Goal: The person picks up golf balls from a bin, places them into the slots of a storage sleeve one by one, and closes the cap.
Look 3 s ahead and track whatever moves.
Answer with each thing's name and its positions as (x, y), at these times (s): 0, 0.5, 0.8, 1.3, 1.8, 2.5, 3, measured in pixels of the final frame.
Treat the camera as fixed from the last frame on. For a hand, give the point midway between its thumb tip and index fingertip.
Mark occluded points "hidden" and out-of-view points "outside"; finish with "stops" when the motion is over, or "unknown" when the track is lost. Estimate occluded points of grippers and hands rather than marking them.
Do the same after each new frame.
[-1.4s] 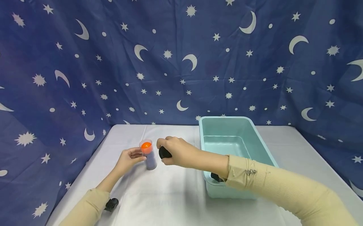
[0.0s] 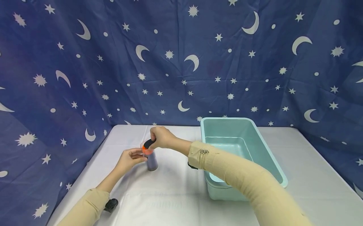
left hand: (146, 155) (146, 155) (146, 155) (141, 143) stops

